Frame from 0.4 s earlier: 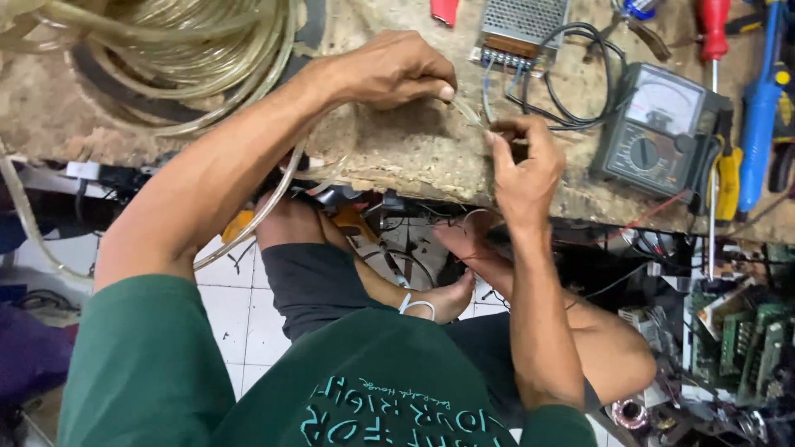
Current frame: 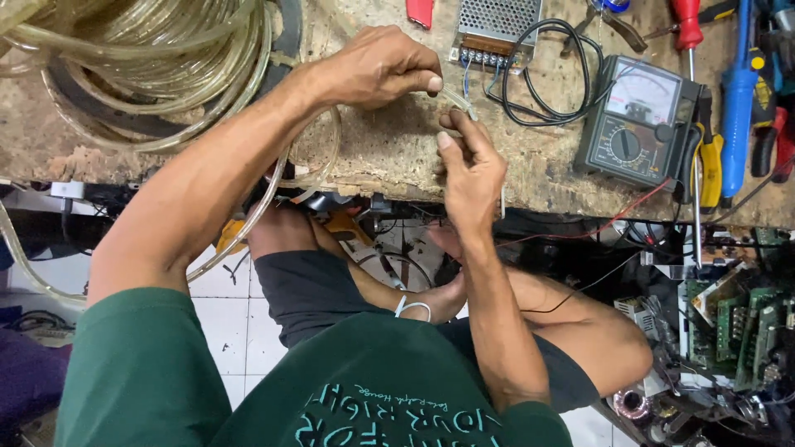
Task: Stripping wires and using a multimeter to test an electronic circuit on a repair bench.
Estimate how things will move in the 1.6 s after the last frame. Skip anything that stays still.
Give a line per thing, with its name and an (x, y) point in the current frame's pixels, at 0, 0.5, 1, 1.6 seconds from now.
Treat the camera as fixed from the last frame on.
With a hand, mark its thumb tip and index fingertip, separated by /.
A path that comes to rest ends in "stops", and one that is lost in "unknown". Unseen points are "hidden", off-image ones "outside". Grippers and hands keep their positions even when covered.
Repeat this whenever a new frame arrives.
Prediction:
clear LED rope light: (456, 101) (437, 125) (430, 126) (455, 124)
left hand: (438, 86)/(410, 90) (424, 113)/(411, 115) (416, 121)/(418, 113) (370, 140)/(384, 91)
right hand: (438, 139)/(449, 109) (443, 154)/(459, 141) (495, 166)/(508, 148) (664, 47)/(671, 41)

